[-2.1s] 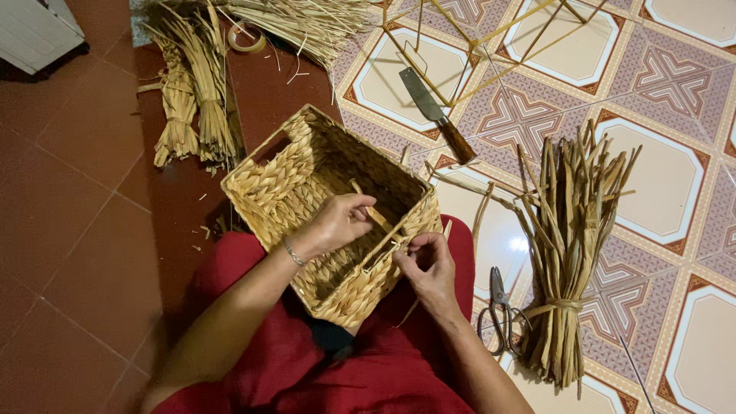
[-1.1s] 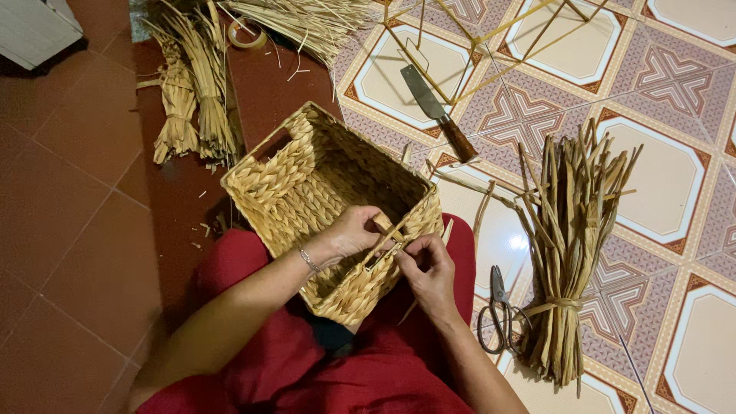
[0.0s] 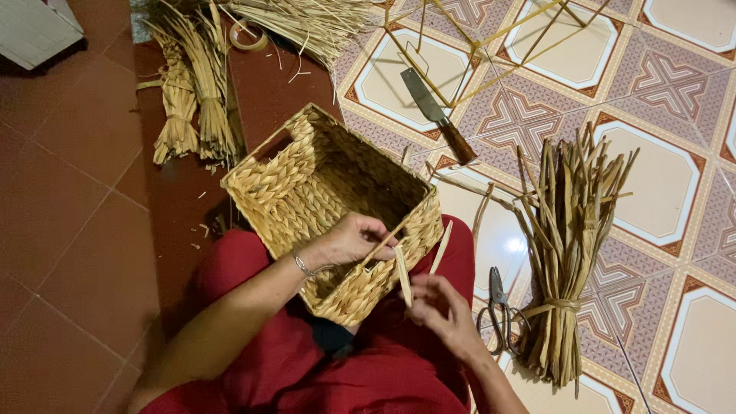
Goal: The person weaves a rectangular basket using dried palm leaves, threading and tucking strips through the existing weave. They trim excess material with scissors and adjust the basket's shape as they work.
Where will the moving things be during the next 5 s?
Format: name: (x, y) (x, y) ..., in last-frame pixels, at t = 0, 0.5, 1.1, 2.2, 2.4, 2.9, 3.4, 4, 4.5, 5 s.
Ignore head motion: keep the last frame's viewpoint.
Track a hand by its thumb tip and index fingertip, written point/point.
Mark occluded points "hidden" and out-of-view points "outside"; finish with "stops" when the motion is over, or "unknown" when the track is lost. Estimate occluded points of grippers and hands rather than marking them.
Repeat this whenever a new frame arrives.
dried leaf binding strip: (404, 274) (398, 268) (399, 249) (382, 227) (385, 230) (387, 237) (392, 242) (400, 282) (386, 274) (384, 274)
left hand: (392, 256)/(391, 248) (396, 254)/(387, 248) (382, 236)/(385, 242) (369, 221)/(372, 216) (375, 228)/(383, 223) (389, 248)/(389, 235) (388, 246)/(393, 237) (378, 258)/(379, 253) (378, 311)/(384, 298) (380, 305)/(380, 300)
right hand: (417, 304)/(415, 293) (398, 283)/(399, 290) (420, 257)/(411, 260) (396, 253)/(403, 256) (400, 254)/(404, 255) (398, 254)/(405, 254) (401, 261)/(403, 260) (417, 317)/(418, 319) (403, 261)/(394, 247) (392, 251)/(389, 244)

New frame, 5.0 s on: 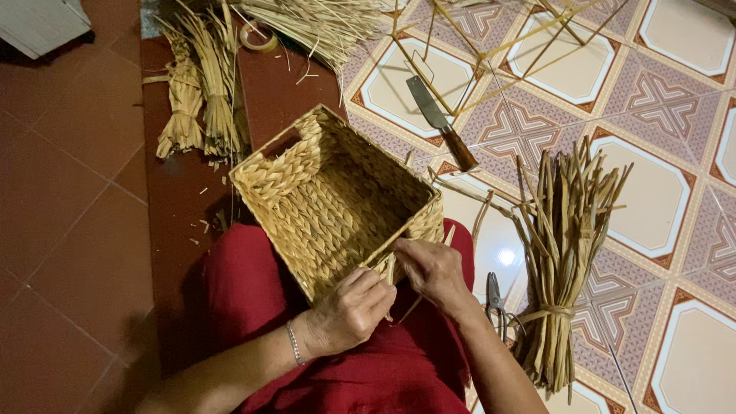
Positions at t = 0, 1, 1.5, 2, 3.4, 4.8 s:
dried leaf binding strip: (390, 271) (386, 255) (383, 248) (380, 231) (393, 250) (388, 271)
left hand: (385, 302)/(385, 297) (373, 256)/(372, 253) (380, 254)/(390, 243) (375, 225)/(374, 199) (389, 256)/(390, 246) (387, 306)/(384, 300)
right hand: (396, 251)/(393, 244) (398, 254)/(393, 246) (397, 249)/(394, 250) (413, 267)/(417, 264) (395, 267)/(400, 262) (400, 263)/(398, 250)

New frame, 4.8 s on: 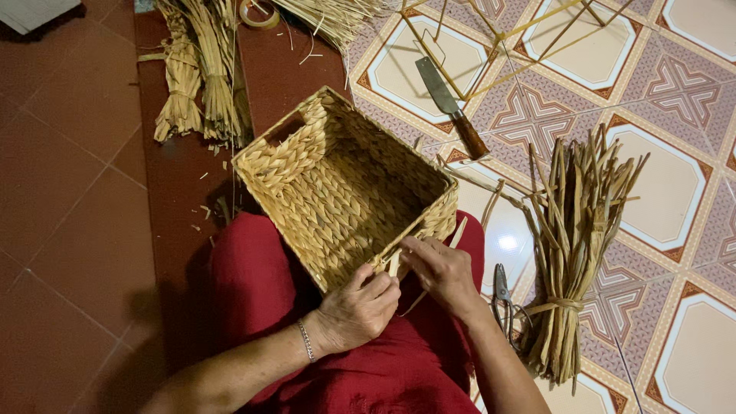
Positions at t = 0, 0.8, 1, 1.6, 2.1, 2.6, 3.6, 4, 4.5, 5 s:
dried leaf binding strip: (393, 265) (388, 248) (388, 244) (380, 246) (390, 248) (387, 250) (389, 274) (389, 267) (381, 252) (379, 257)
left hand: (391, 300)/(388, 294) (374, 233)/(383, 226) (377, 251)/(389, 243) (369, 241)/(381, 236) (374, 242)/(383, 237) (384, 247)/(389, 240) (377, 246)/(386, 243) (379, 243)/(387, 237) (376, 247)/(385, 237) (368, 248)/(378, 247)
right hand: (405, 255)/(404, 242) (397, 250)/(395, 249) (398, 246)/(398, 247) (405, 261)/(414, 256) (398, 259)/(411, 265) (398, 260)/(405, 261) (395, 292)/(399, 297) (399, 284)/(397, 270) (390, 270)/(387, 257) (388, 271)/(398, 278)

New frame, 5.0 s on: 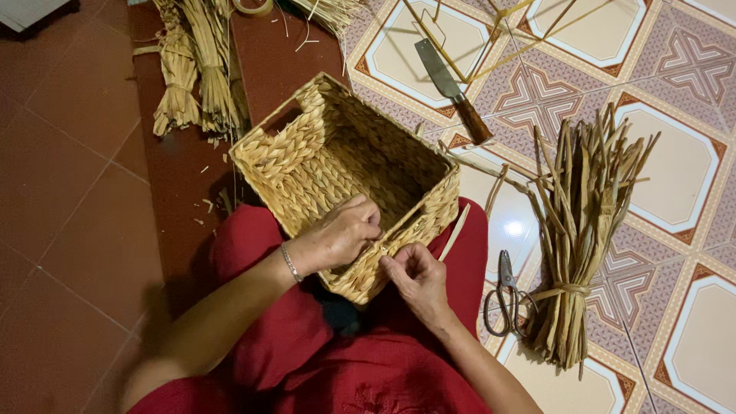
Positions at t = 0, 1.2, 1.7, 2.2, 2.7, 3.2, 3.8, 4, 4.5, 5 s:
dried leaf binding strip: (377, 246) (377, 255) (377, 268) (380, 256) (380, 241) (380, 240) (377, 248) (376, 250) hidden hidden
left hand: (366, 237)/(376, 236) (368, 248)/(376, 243) (377, 265)/(379, 234) (372, 257)/(386, 228) (374, 244)/(384, 237) (373, 238)/(377, 235) (368, 243)/(375, 240) (374, 236)/(361, 240) (392, 244)/(385, 234) (389, 249)/(380, 234)
right hand: (386, 259)/(397, 266) (379, 266)/(386, 259) (382, 273)/(390, 277) (393, 256)/(392, 259) (388, 238)/(395, 234) (396, 248)/(402, 244) (383, 262)/(397, 263) (382, 261)/(394, 264) (382, 261)/(390, 259) (380, 262)/(389, 256)

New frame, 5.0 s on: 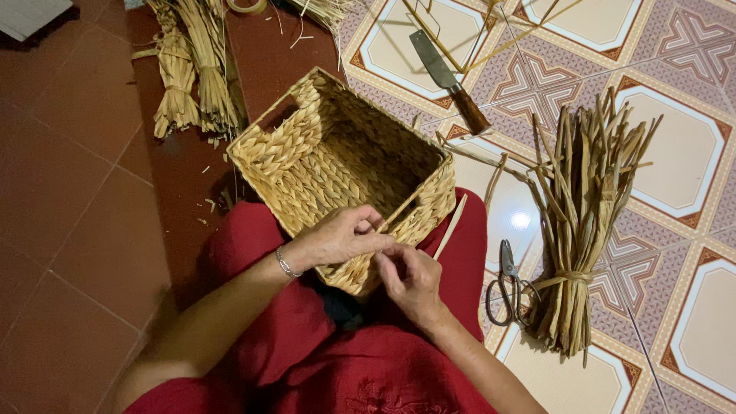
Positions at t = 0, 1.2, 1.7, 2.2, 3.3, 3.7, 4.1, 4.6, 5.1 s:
rectangular woven basket: (340, 182) (341, 183) (343, 184) (337, 187) (292, 134) (270, 144) (271, 160) (292, 165) (299, 153)
pale flat dried leaf strip: (451, 227) (451, 227) (451, 227) (451, 227) (449, 156) (421, 105) (386, 90) (356, 48) (382, 71)
left hand: (388, 242)/(380, 228) (381, 236)/(367, 244) (385, 243)/(376, 242) (374, 252)/(384, 243) (246, 102)/(249, 126) (280, 193)/(241, 194) (252, 241)/(226, 230) (252, 210)/(229, 188) (227, 192)/(221, 167)
right hand: (379, 255)/(387, 249) (383, 255)/(394, 253) (384, 263)/(395, 254) (372, 279)/(385, 245) (447, 177)/(444, 174) (429, 132)/(428, 140) (399, 116)/(395, 120) (372, 64)/(370, 69) (385, 61)/(382, 65)

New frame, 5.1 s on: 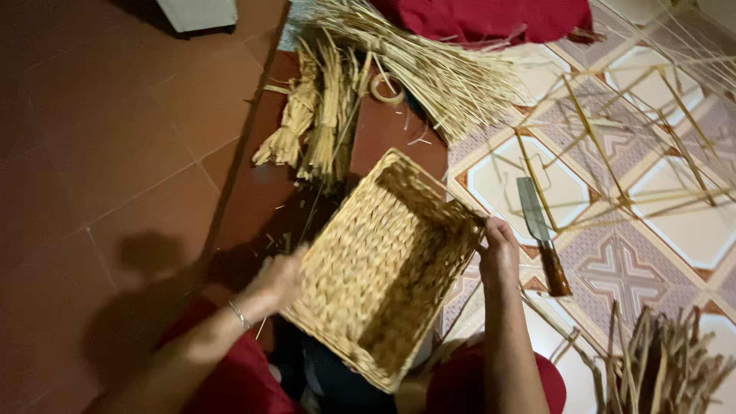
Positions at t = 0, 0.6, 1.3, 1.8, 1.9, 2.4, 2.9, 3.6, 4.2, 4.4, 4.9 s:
rectangular woven basket: (379, 267) (390, 250) (393, 248) (430, 223) (437, 222) (420, 208) (400, 259) (390, 255) (389, 272) (390, 277) (399, 279)
pale flat dried leaf strip: (496, 241) (518, 281) (492, 274) (498, 283) (502, 285) (505, 284) (508, 288) (507, 295) (487, 295) (488, 299) (572, 314)
left hand: (299, 276)/(302, 247) (340, 191)/(346, 174) (318, 262)/(313, 242) (348, 186)/(352, 169) (377, 193)/(378, 175) (465, 316)/(451, 299) (381, 315)/(365, 320) (328, 234)/(334, 215) (346, 259)/(361, 222) (396, 259)/(406, 208) (455, 274)/(445, 267)
right hand: (491, 220)/(487, 222) (509, 302)/(503, 303) (498, 284)/(490, 286) (497, 296)/(494, 299) (498, 299)/(494, 299) (506, 291)/(502, 294) (505, 291)/(498, 292) (497, 305)/(490, 302) (484, 316)/(483, 306) (482, 317)/(481, 308) (550, 324)/(541, 319)

